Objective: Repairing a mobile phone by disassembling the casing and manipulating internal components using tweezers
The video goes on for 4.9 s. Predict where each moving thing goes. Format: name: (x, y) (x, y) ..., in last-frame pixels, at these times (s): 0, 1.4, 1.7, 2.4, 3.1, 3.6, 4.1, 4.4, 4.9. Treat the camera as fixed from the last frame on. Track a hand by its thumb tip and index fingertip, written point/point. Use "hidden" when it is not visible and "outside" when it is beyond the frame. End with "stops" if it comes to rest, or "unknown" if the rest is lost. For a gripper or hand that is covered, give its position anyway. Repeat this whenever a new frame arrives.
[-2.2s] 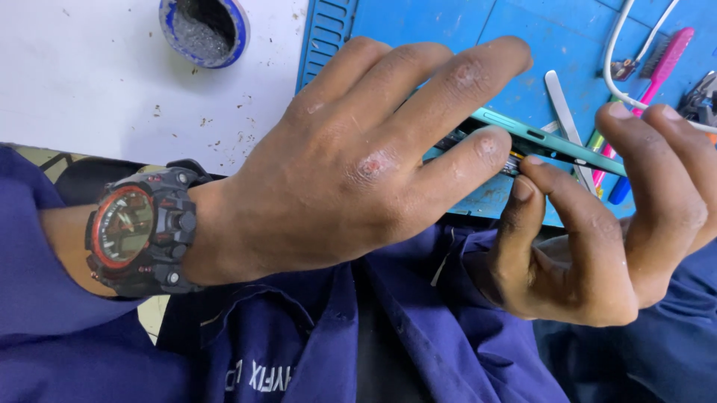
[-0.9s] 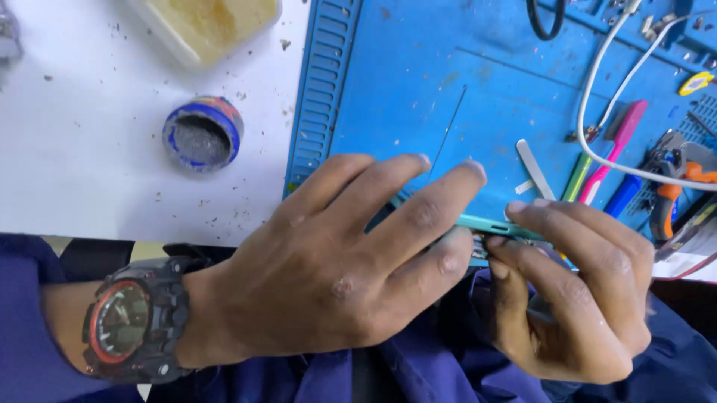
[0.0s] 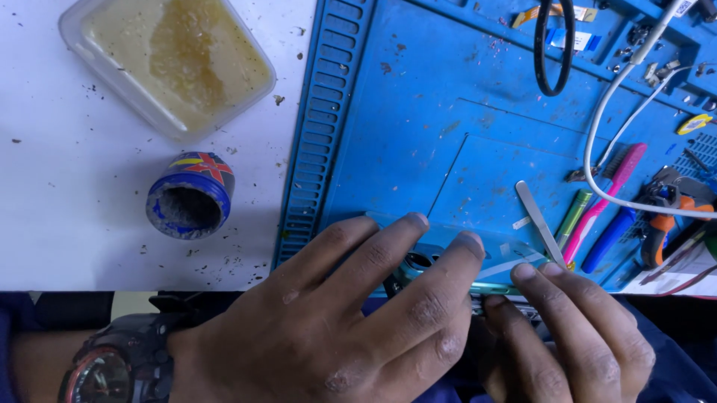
teal mobile phone: (482, 280) (516, 307) (517, 308) (521, 304) (517, 302) (524, 309) (526, 311) (526, 312) (521, 308)
left hand: (475, 333)/(462, 300) (471, 289)/(518, 323) (484, 301)/(514, 320) (493, 311)/(526, 319) (504, 308)/(523, 318) (500, 305)/(522, 323) (499, 301)/(524, 327) (494, 296)/(526, 328) (499, 291)/(520, 324)
right hand: (498, 358)/(500, 300) (508, 322)/(536, 303) (517, 323)/(531, 301) (530, 318)/(536, 299) (528, 307)/(519, 300) (532, 324)/(522, 302) (527, 331)/(535, 305) (532, 334)/(527, 305) (531, 333)/(553, 308)

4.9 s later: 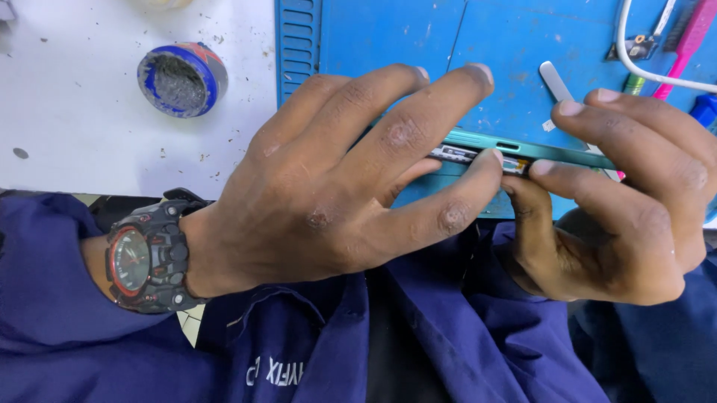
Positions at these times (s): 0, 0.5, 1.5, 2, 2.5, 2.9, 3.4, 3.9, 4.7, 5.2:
teal mobile phone: (499, 154) (503, 155) (520, 148) (503, 149) (495, 148) (485, 145) (484, 162) (528, 145) (513, 140) (503, 145)
left hand: (464, 129)/(487, 160) (465, 122)/(492, 162) (468, 145)/(497, 134) (456, 143)/(487, 129) (441, 120)/(458, 126) (426, 114)/(436, 127) (438, 155)/(451, 162) (521, 120)/(485, 142) (493, 131)/(473, 146) (493, 136)/(488, 134)
right hand: (514, 186)/(550, 166) (511, 183)/(564, 176) (522, 203)/(540, 198) (517, 186)/(531, 163) (562, 161)/(564, 164) (551, 172)/(562, 148) (526, 169)/(530, 146) (551, 152)/(541, 139) (545, 159)/(535, 134) (551, 183)/(548, 153)

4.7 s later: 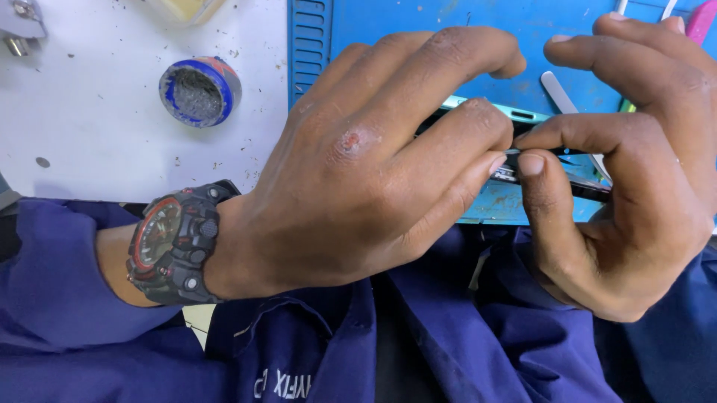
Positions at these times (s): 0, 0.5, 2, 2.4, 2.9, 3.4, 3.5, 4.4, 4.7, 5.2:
teal mobile phone: (512, 137) (503, 143) (492, 157) (516, 144) (500, 110) (499, 100) (505, 97) (481, 90) (481, 89) (464, 91)
left hand: (493, 127)/(474, 142) (493, 133)/(488, 130) (439, 136)/(487, 129) (461, 150)/(503, 112) (430, 123)/(486, 74) (432, 102)/(470, 76) (433, 102)/(466, 74) (433, 72)/(425, 74) (434, 71)/(427, 73) (426, 58)/(417, 66)
right hand: (544, 155)/(534, 133) (551, 179)/(547, 152) (609, 260)/(648, 158) (595, 198)/(588, 168) (545, 140)/(551, 124) (543, 129)/(541, 125) (560, 115)/(565, 125) (557, 130)/(565, 118) (551, 136)/(567, 126) (513, 141)/(552, 133)

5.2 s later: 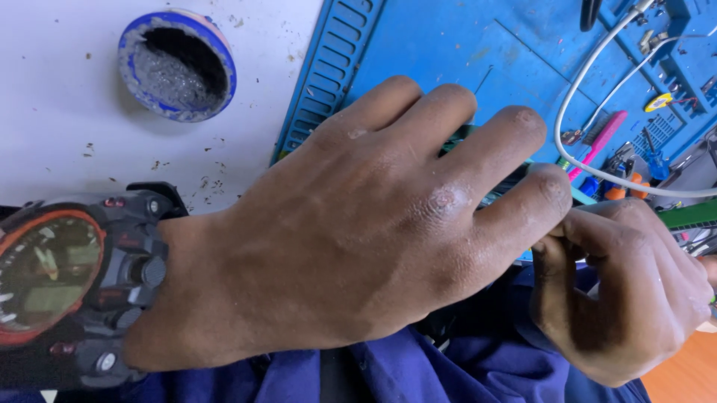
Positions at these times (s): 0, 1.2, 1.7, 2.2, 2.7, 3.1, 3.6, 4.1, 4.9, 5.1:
teal mobile phone: (524, 185) (514, 183) (548, 213) (556, 212) (562, 211) (566, 215) (561, 217) (562, 211) (570, 219) (569, 220)
left hand: (552, 174)/(529, 172) (551, 185)/(534, 187) (570, 215)/(553, 215) (565, 215)/(547, 218) (568, 225)/(550, 227) (564, 225)/(545, 227) (563, 219)/(544, 222) (573, 225)/(550, 231) (585, 231)/(563, 237) (590, 232)/(568, 238)
right hand: (539, 229)/(557, 223) (520, 234)/(534, 221) (550, 227)/(553, 222) (552, 229)/(555, 223) (550, 224)/(555, 216) (549, 230)/(561, 220) (552, 240)/(550, 230) (551, 236)/(550, 227) (560, 240)/(551, 225) (566, 242)/(550, 225)

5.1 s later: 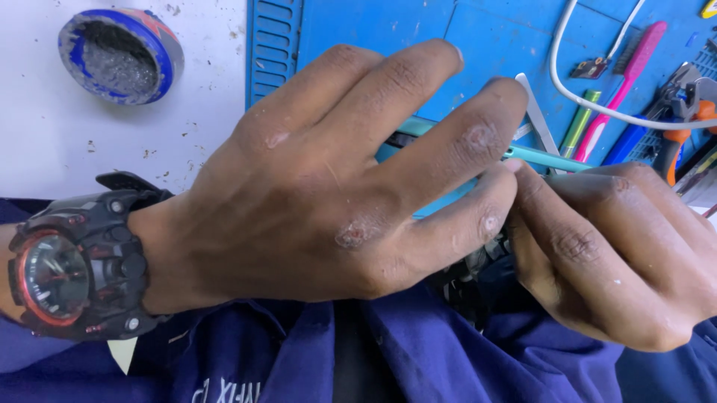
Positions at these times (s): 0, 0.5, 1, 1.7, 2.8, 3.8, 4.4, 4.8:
teal mobile phone: (506, 154) (493, 159) (487, 163) (487, 162) (508, 164) (540, 180) (556, 189) (527, 188)
metal tweezers: (542, 128) (542, 128) (542, 128) (542, 128) (542, 128) (542, 128) (591, 161) (705, 313)
left hand: (499, 159)/(487, 172) (502, 153)/(485, 167) (497, 141)/(479, 157) (495, 138)/(480, 157) (505, 163)/(487, 182) (506, 163)/(503, 194) (527, 178)/(523, 200) (500, 178)/(496, 201)
right hand: (522, 184)/(508, 168) (519, 171)/(512, 173) (509, 175)/(518, 178) (516, 182)/(512, 177) (519, 177)/(513, 177) (636, 187)/(646, 172) (598, 198)/(621, 200) (666, 302)/(644, 263)

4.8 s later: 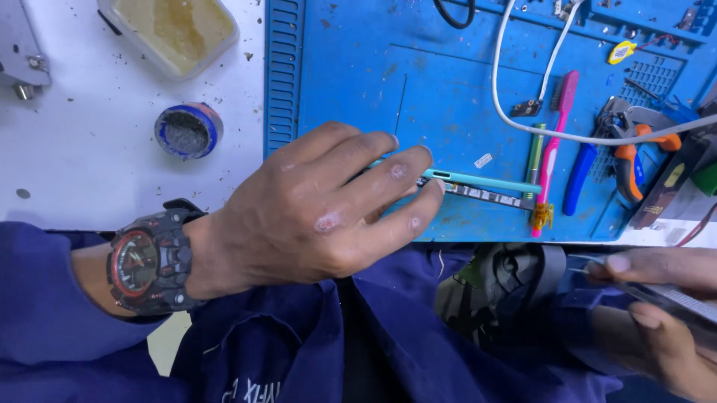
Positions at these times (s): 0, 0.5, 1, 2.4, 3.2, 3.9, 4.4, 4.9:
teal mobile phone: (440, 181) (435, 173) (436, 173) (440, 179) (447, 178) (455, 181) (454, 189) (453, 194)
metal tweezers: (661, 297) (580, 277) (563, 282) (570, 277) (531, 256) (541, 262) (539, 268) (540, 271)
left hand: (421, 176)/(423, 193) (422, 189)/(421, 188) (422, 193)/(421, 190) (425, 193)/(425, 192) (427, 180)/(431, 188) (441, 190)/(437, 187) (448, 207)/(435, 197) (443, 208)/(438, 197)
right hand: (630, 293)/(611, 262) (570, 270)/(511, 230) (547, 257)/(495, 228) (585, 271)/(522, 224) (495, 190)/(492, 172) (544, 176)/(501, 180) (534, 203)/(497, 194) (535, 234)/(497, 200)

